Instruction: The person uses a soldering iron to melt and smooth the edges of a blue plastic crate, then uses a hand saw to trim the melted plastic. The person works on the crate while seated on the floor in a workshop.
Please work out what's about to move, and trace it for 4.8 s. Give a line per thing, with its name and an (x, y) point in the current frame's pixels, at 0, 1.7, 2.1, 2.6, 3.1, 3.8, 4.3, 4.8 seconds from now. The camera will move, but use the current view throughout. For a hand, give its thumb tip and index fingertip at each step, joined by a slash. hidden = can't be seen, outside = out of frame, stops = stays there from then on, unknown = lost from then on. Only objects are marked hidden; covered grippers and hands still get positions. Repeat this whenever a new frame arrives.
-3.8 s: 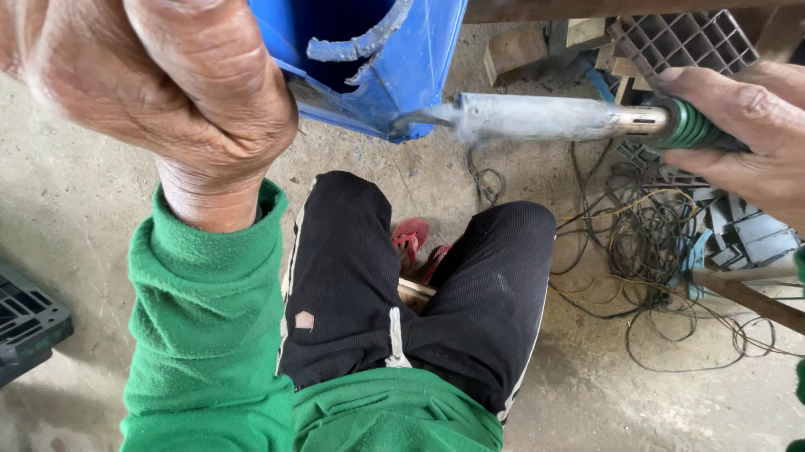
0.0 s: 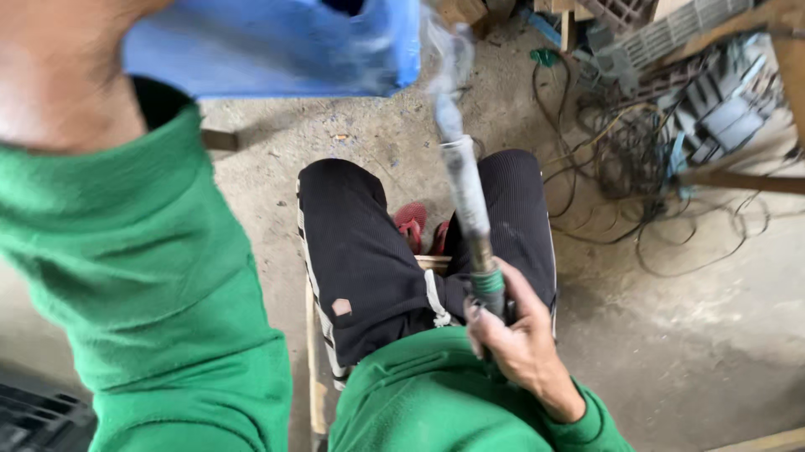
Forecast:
soldering iron with green grip: (472, 220) outside outside hidden hidden outside (565, 61) (543, 359)
small crumpled grey rag: hidden hidden hidden hidden hidden outside (532, 234) (456, 355)
right hand: (474, 309)/(483, 258) outside outside unknown

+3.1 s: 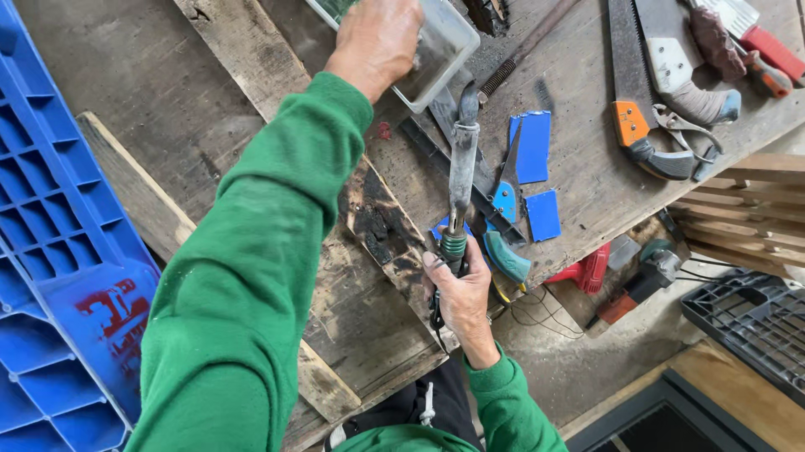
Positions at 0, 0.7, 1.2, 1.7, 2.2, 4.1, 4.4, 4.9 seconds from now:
soldering iron with green grip: (459, 207) (285, 384) outside outside outside outside (479, 430) (555, 204)
small crumpled grey rag: hidden (251, 343) outside outside outside outside (379, 409) (438, 301)
left hand: (410, 22)/(412, 20) (201, 395)/(197, 377) outside outside outside outside outside (440, 332)/(433, 310)
right hand: (428, 257)/(440, 234) (349, 400)/(334, 369) outside outside outside outside (502, 427)/(495, 400) (573, 227)/(570, 195)

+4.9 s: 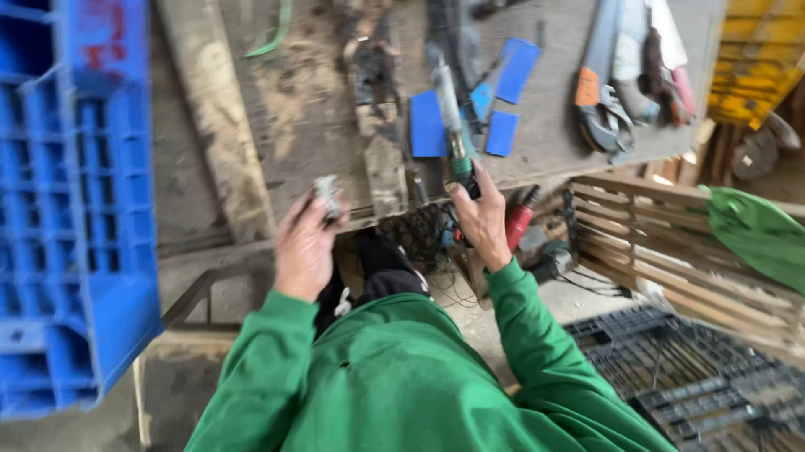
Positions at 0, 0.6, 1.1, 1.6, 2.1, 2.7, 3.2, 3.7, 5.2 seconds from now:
soldering iron with green grip: (454, 132) (504, 22) (444, 31) (444, 31) hidden hidden hidden hidden hidden
small crumpled grey rag: (328, 198) (352, 144) (329, 133) (364, 106) (364, 106) (364, 106) hidden hidden hidden
blue-handled hand saw: (481, 99) (481, 99) (404, 66) (440, 87) (244, 197) (265, 213) (323, 277) (283, 279) (265, 281)
left hand: (314, 195)/(318, 180) (360, 131)/(356, 113) (349, 128)/(324, 113) (169, 319)/(153, 308) (32, 376)/outside (68, 264)/(45, 211) (150, 258)/(111, 203) (232, 276)/(233, 261) (233, 269)/(235, 266)
right hand: (462, 176)/(472, 149) (493, 80)/(517, 39) (400, 114)/(410, 87) (461, 109)/(455, 87) (220, 230)/(227, 194) (215, 222)/(231, 200) (280, 318)/(300, 301) (266, 335)/(282, 315) (272, 315)/(286, 300)

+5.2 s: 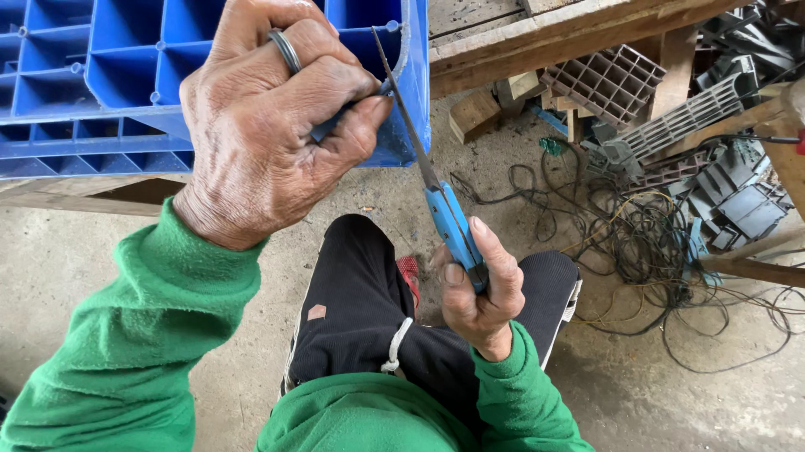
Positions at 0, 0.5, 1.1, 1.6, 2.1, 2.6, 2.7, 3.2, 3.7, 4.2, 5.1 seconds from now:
blue-handled hand saw: (444, 211) (447, 208) (445, 205) (449, 201) (452, 195) (469, 225) (472, 220) (462, 199) (444, 160) (436, 166) (424, 147)
left hand: (361, 113)/(360, 96) (351, 111)/(356, 92) (353, 104)/(355, 93) (356, 106)/(361, 95) (364, 102)/(360, 94) (375, 101)/(370, 100) (381, 102)/(372, 101) (385, 97)/(366, 115) (367, 92)/(356, 108) (389, 87)/(370, 109) (378, 99)/(364, 109)
right hand: (455, 261)/(481, 226) (460, 262)/(484, 223) (456, 254)/(481, 220) (460, 242)/(484, 212) (465, 231)/(487, 201) (492, 270)/(512, 234) (492, 263)/(514, 228) (484, 240)/(504, 202) (472, 213)/(494, 174) (463, 216)/(480, 180) (464, 226)/(485, 189)

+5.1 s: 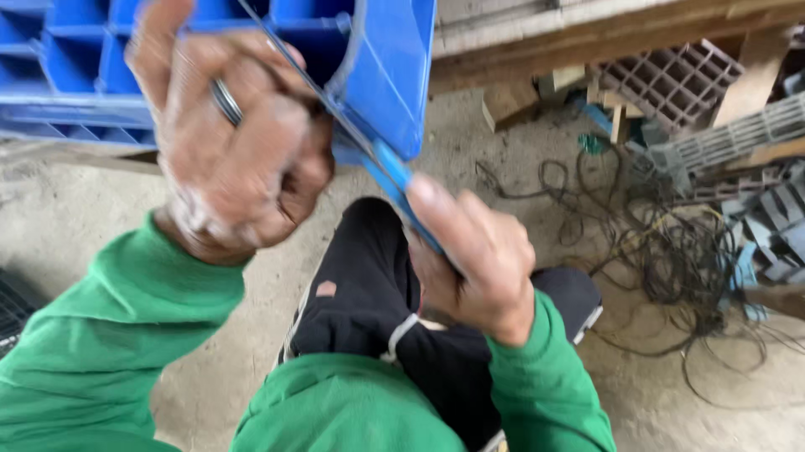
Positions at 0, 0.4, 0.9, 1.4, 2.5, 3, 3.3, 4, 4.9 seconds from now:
blue-handled hand saw: (386, 167) (409, 180) (435, 214) (429, 214) (431, 227) (411, 215) (380, 182) (435, 251) (403, 196)
left hand: (321, 124)/(308, 135) (320, 147)/(310, 150) (351, 161)/(329, 159) (339, 147)/(318, 151) (189, 72)/(191, 103) (186, 54)/(184, 100) (202, 57)/(195, 110) (197, 57)/(202, 103) (200, 55)/(211, 96)
right hand: (433, 248)/(443, 219) (441, 238)/(451, 208) (446, 239)/(443, 202) (456, 247)/(455, 217) (453, 247)/(450, 220) (445, 255)/(440, 228) (432, 242)/(424, 213) (469, 274)/(465, 263) (442, 240)/(437, 219)

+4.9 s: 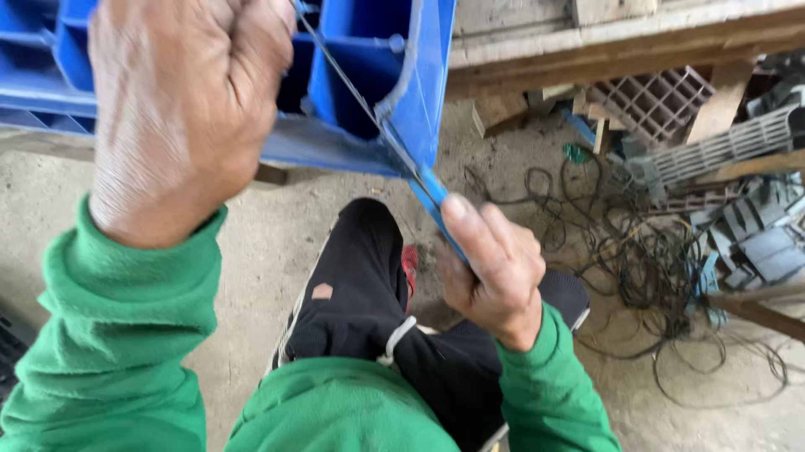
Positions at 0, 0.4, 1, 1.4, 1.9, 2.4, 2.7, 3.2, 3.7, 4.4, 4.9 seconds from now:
blue-handled hand saw: (429, 188) (432, 186) (460, 246) (461, 237) (432, 170) (442, 236) (510, 328) (442, 280) (444, 265) (436, 248) (486, 246)
left hand: (268, 20)/(266, 63) (266, 21)/(269, 52) (300, 24)/(264, 75) (282, 18)/(264, 58) outside/(264, 24) (253, 26)/(253, 76) (243, 41)/(247, 61) (291, 131)/(245, 45) (343, 131)/(303, 42) (352, 111)/(314, 44) (367, 97)/(353, 62)
right hand: (458, 236)/(465, 210) (460, 239)/(468, 213) (469, 258)/(469, 227) (471, 257)/(478, 228) (468, 238)/(468, 201) (467, 282)/(480, 249) (504, 376)/(543, 327) (461, 339)/(463, 302) (454, 327)/(460, 290) (466, 339)/(412, 260) (499, 363)/(465, 276)

